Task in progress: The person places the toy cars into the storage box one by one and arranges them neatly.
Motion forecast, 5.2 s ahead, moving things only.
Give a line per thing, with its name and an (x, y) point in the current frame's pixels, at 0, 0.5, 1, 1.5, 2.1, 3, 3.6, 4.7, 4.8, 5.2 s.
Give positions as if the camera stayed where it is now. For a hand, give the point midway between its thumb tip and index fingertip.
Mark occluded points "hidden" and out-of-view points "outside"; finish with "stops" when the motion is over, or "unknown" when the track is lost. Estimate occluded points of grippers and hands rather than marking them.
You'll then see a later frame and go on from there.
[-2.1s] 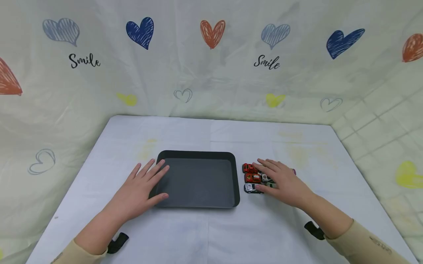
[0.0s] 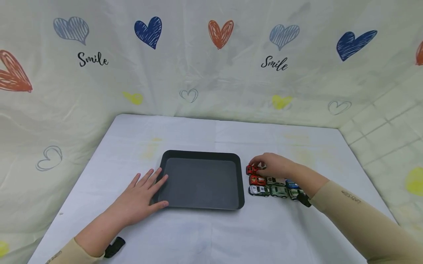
red toy car: (254, 169) (253, 168) (253, 163) (233, 159) (196, 161) (179, 169) stops
right hand: (259, 170) (258, 167) (258, 163) (239, 158) (201, 161) (183, 169) (182, 167) (189, 157) (192, 155) (218, 150)

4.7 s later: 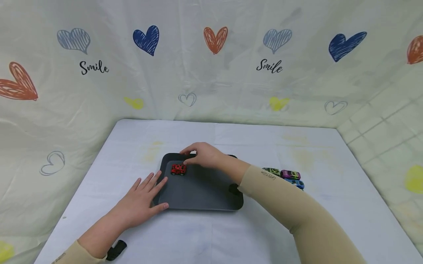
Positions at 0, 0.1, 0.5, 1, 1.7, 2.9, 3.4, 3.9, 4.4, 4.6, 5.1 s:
orange-red toy truck with white top: (256, 181) (256, 181) (256, 181) (256, 181) (255, 180) (255, 174) (253, 167) (231, 163) (202, 164) (199, 166) (198, 170)
right hand: (187, 159) (191, 157) (216, 151) (252, 169) (261, 179) (260, 174) (258, 166) (236, 163) (205, 164) (202, 167) (201, 170)

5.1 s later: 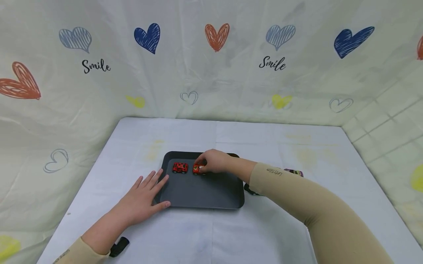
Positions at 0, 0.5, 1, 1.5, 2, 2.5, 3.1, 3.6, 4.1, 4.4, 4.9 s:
white and black toy police car: (259, 191) (259, 191) (259, 191) (259, 191) (259, 191) (259, 191) (259, 189) (260, 183) (253, 173) (238, 166) (226, 166)
right hand: (202, 169) (201, 169) (203, 165) (210, 159) (234, 165) (260, 179) (264, 191) (265, 185) (258, 176) (243, 168) (231, 167)

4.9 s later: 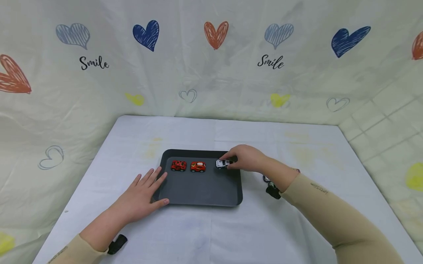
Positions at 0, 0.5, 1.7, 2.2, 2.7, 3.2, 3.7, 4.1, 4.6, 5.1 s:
green camouflage toy car: (268, 167) (268, 167) (268, 167) (268, 167) (268, 167) (270, 167) (268, 164) (263, 161) (245, 161) (206, 167)
right hand: (230, 165) (226, 169) (241, 160) (271, 165) (276, 168) (276, 168) (275, 165) (269, 162) (250, 162) (212, 168)

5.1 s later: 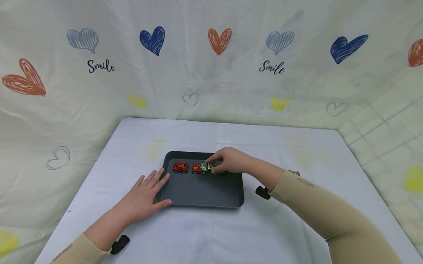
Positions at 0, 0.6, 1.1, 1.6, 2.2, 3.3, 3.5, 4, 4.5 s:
green camouflage toy car: (209, 168) (187, 177) (181, 181) stops
right hand: (214, 169) (192, 179) (185, 182) (181, 182) (182, 180) (233, 162) (253, 168) (280, 176) (279, 181)

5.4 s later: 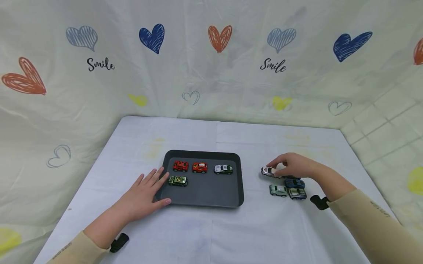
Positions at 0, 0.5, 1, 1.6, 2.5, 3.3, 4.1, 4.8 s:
white and pink toy car: (270, 172) (254, 166) (223, 169) (205, 174) (201, 181) stops
right hand: (276, 172) (261, 166) (228, 170) (210, 175) (205, 179) (226, 165) (285, 181) (283, 191)

